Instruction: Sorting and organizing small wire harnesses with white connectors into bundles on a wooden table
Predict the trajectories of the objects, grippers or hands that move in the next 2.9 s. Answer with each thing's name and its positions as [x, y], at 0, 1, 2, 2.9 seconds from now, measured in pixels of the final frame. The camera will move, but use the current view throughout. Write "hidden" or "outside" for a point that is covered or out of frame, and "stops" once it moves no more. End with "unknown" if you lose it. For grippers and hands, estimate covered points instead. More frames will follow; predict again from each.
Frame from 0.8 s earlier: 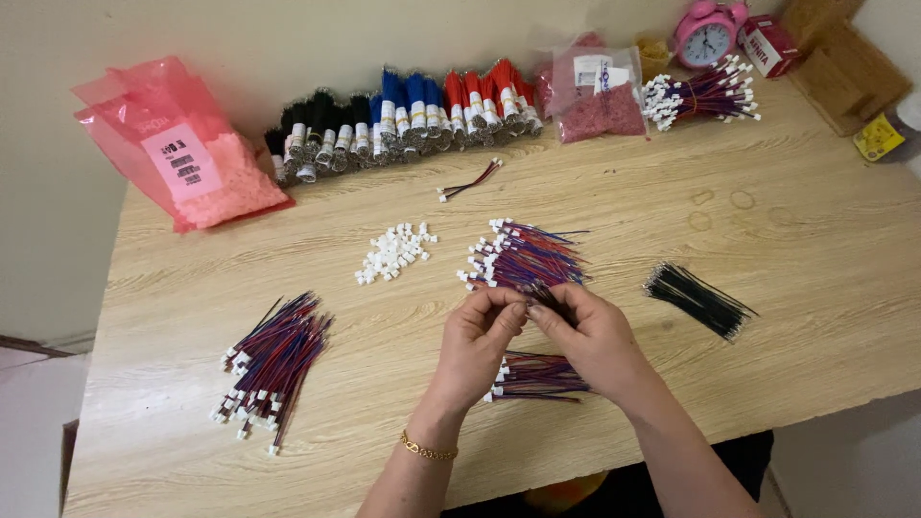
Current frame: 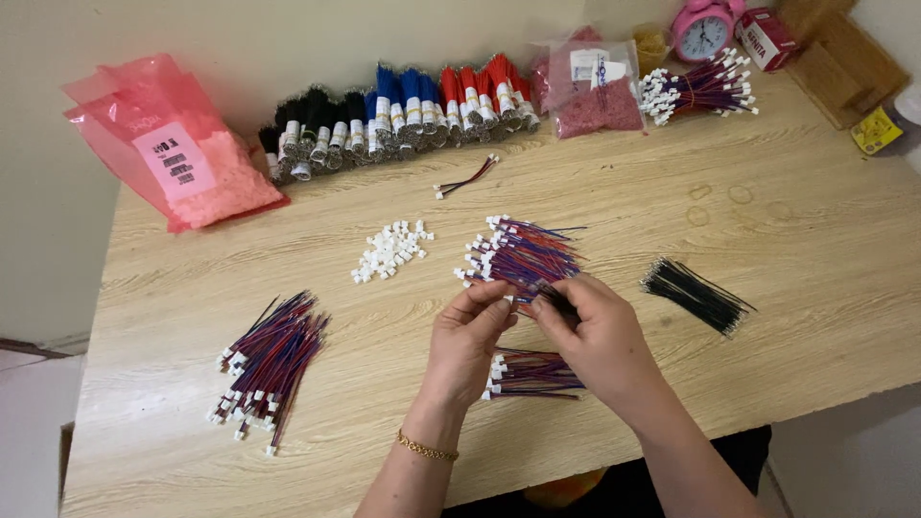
bunch of black wires: [557, 301] [539, 308] [569, 297] [563, 303]
red and blue wire harness with white connector: [527, 304] [521, 311] [525, 341] [525, 341]

